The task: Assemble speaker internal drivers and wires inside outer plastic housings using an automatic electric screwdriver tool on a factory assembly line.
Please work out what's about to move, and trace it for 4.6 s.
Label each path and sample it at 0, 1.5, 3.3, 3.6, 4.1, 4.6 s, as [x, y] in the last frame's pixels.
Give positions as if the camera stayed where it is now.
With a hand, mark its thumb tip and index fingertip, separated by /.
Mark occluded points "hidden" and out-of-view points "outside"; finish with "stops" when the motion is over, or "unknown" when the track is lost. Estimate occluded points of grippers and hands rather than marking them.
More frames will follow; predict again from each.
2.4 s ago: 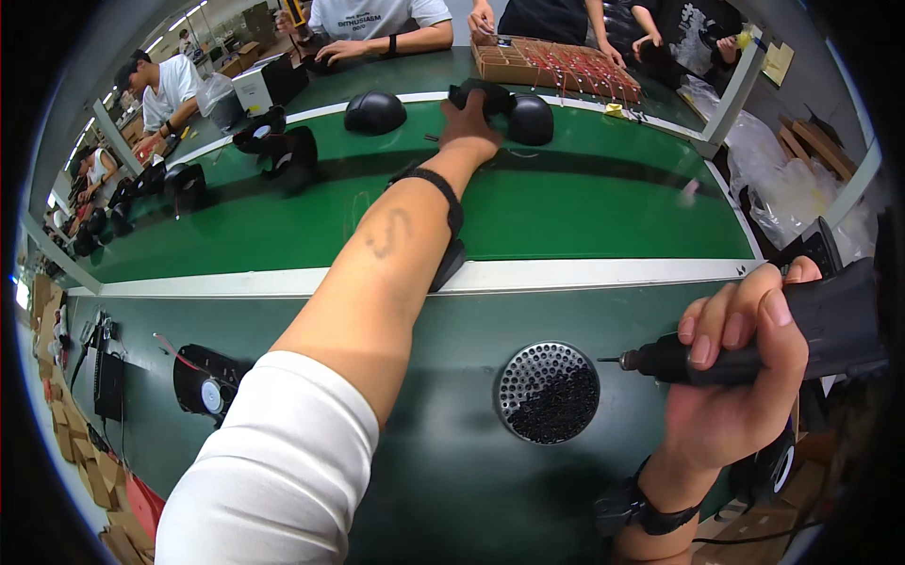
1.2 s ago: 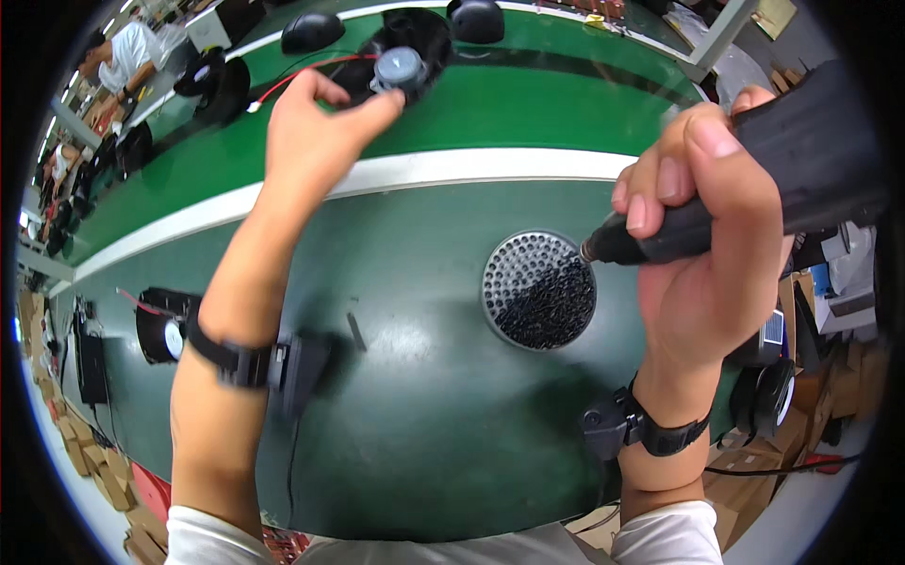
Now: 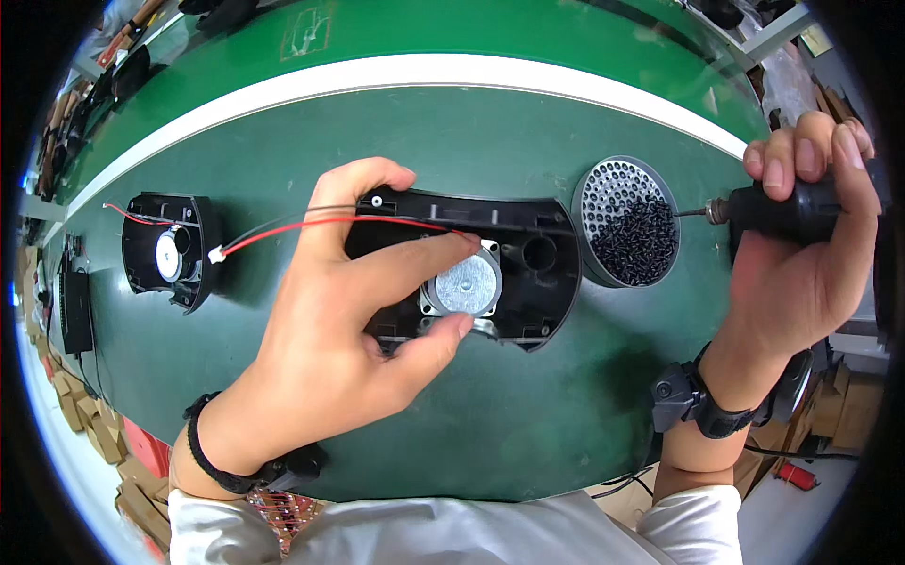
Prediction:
black electric screwdriver: [806, 212] [768, 150] [776, 175] [818, 269] [770, 431] [729, 422]
left hand: [438, 330]/[456, 252] [408, 322]/[431, 244] [411, 317]/[432, 239] [429, 326]/[440, 242] [482, 388]/[483, 332] [482, 391]/[482, 330]
right hand: [842, 183]/[830, 141] [745, 121]/[746, 69] [764, 141]/[763, 94] unknown

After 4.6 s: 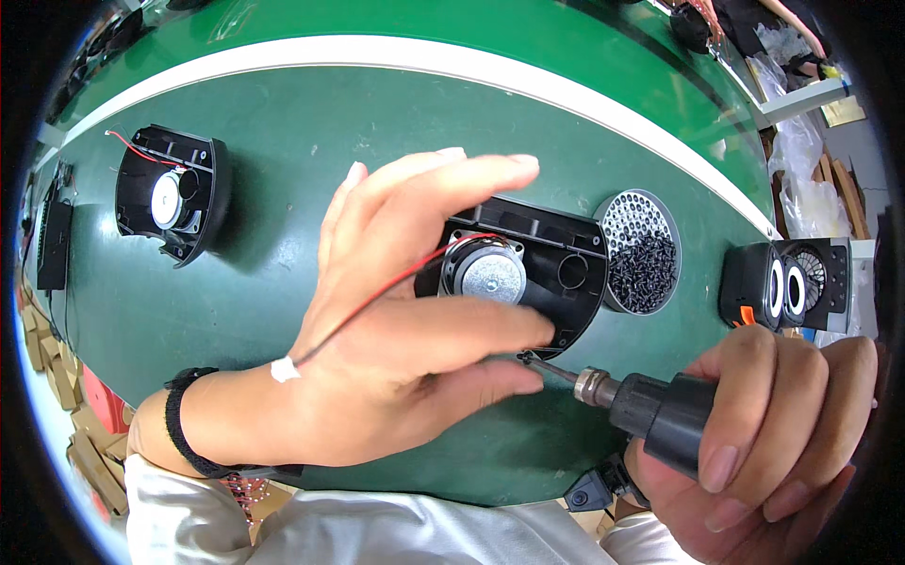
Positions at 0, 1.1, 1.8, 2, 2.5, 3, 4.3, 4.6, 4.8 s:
black electric screwdriver: [735, 438] [703, 352] [682, 380] [684, 384] [806, 392] [829, 231] [822, 373] [739, 375] [722, 369]
black speaker housing with driver and wires: [498, 275] [506, 266] [510, 269] [509, 269] [499, 264] [470, 228] [496, 278] stops
left hand: [502, 395]/[516, 335] [464, 315]/[499, 237] [463, 309]/[506, 240] [466, 309]/[506, 241] [459, 311]/[505, 236] [440, 246]/[437, 198] [421, 329]/[498, 243] [430, 326]/[513, 246] [426, 332]/[515, 256]

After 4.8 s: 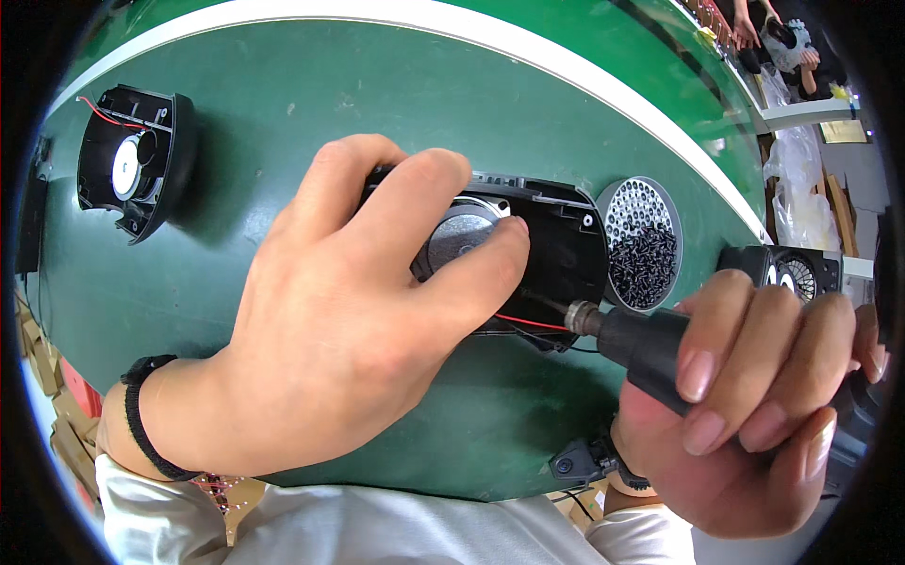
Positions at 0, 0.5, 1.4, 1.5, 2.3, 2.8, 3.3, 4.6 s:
black electric screwdriver: [742, 379] [719, 378] hidden hidden [866, 322] [866, 329] [855, 250] [812, 220]
black speaker housing with driver and wires: [484, 257] [493, 258] [484, 248] [513, 238] outside outside outside hidden
black speaker housing with driver and wires: hidden hidden outside outside outside outside outside [420, 234]
left hand: [405, 318]/[512, 237] [414, 323]/[505, 250] [452, 291]/[495, 204] [475, 269]/[500, 188] outside outside [382, 52]/[345, 31] [379, 295]/[409, 203]
right hand: [823, 440]/[858, 339] [756, 432]/[826, 315] unknown

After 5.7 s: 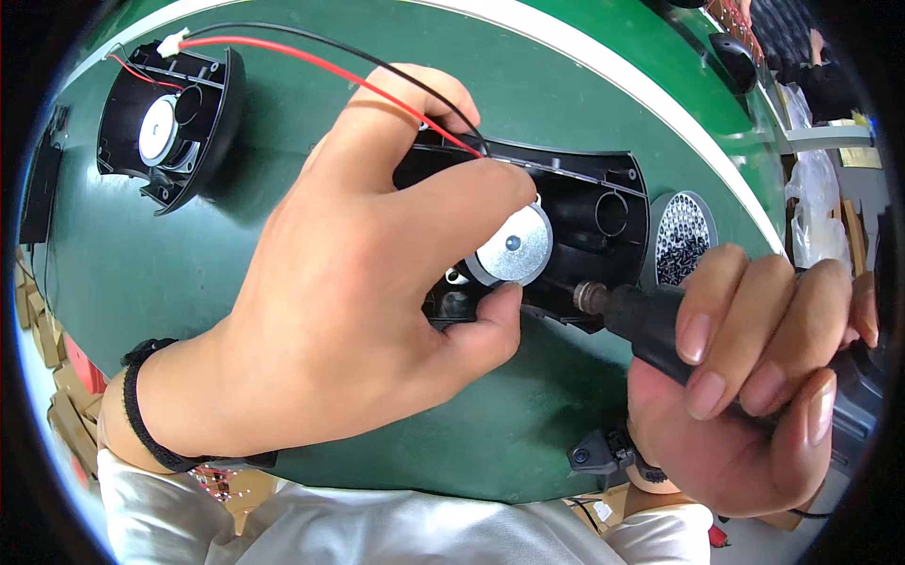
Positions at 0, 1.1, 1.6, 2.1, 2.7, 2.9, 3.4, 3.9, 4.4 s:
black electric screwdriver: [749, 360] [842, 315] [850, 244] [841, 229] [835, 332] [793, 419] [733, 397] [727, 396] [728, 414]
black speaker housing with driver and wires: [516, 237] [501, 219] [490, 260] [504, 268] [514, 284] [505, 283] [495, 284] [485, 286] [492, 299]
left hand: [472, 285]/[528, 199] [379, 241]/[423, 159] [447, 363]/[441, 177] [440, 352]/[463, 198] [458, 329]/[521, 244] [421, 319]/[519, 254] [430, 307]/[514, 255] [451, 310]/[517, 256] [459, 314]/[523, 254]

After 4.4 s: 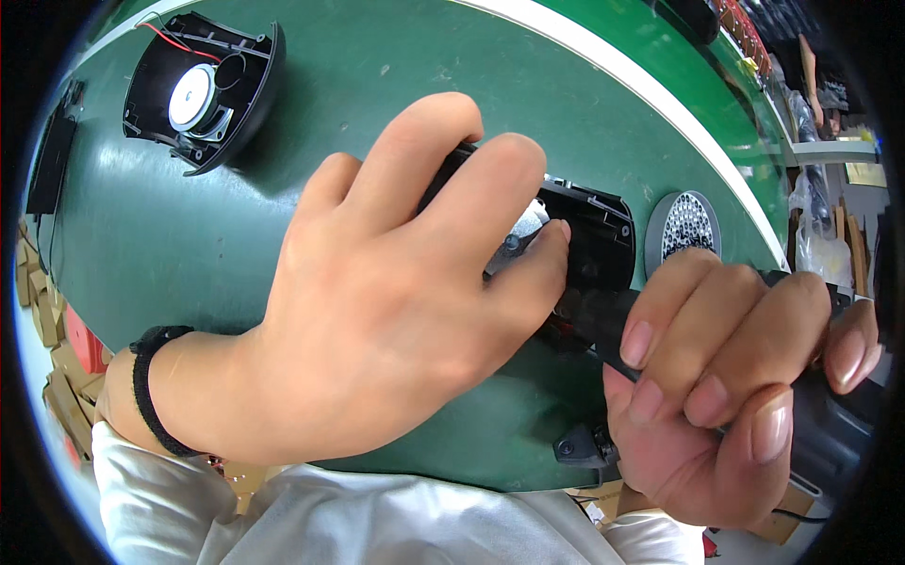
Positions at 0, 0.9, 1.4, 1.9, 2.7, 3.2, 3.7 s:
black electric screwdriver: [735, 367] [816, 452] hidden hidden hidden [875, 288] [836, 319]
black speaker housing with driver and wires: [523, 254] [582, 261] [540, 225] outside outside stops
left hand: [479, 288]/[543, 233] [501, 306]/[554, 234] [437, 304]/[504, 176] outside outside outside [164, 191]/[264, 48]
right hand: [773, 428]/[838, 341] [710, 447]/[813, 367] unknown

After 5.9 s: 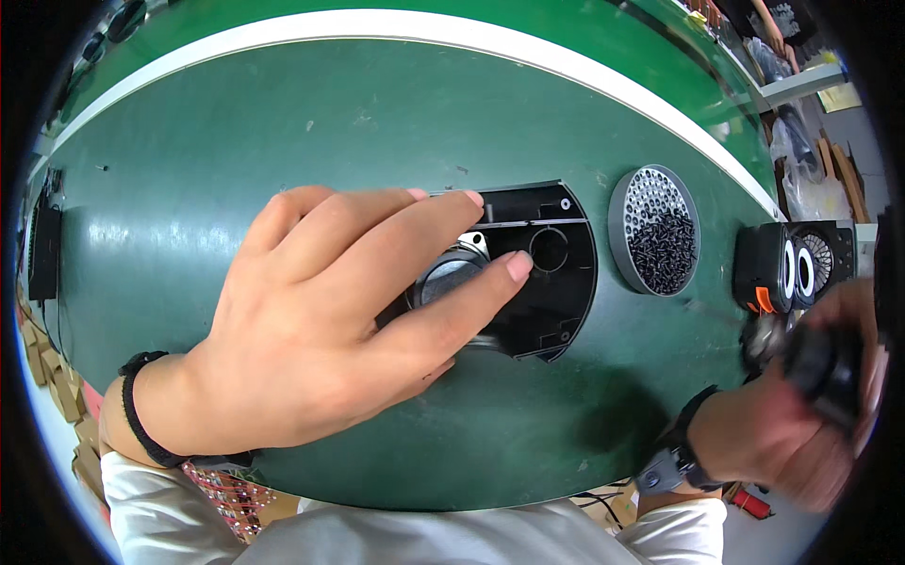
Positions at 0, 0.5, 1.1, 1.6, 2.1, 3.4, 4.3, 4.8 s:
black electric screwdriver: [827, 374] [737, 397] [726, 385] [690, 386] [673, 374] [823, 348] [810, 298] [801, 246]
black speaker housing with driver and wires: [474, 273] [475, 279] [468, 279] [477, 287] [480, 284] [429, 249] [456, 247] [465, 240]
left hand: [407, 348]/[485, 274] [396, 349]/[473, 284] [431, 336]/[496, 241] [427, 338]/[494, 248] [442, 333]/[508, 240] [411, 403]/[397, 231] [411, 327]/[453, 208] [400, 329]/[464, 227]

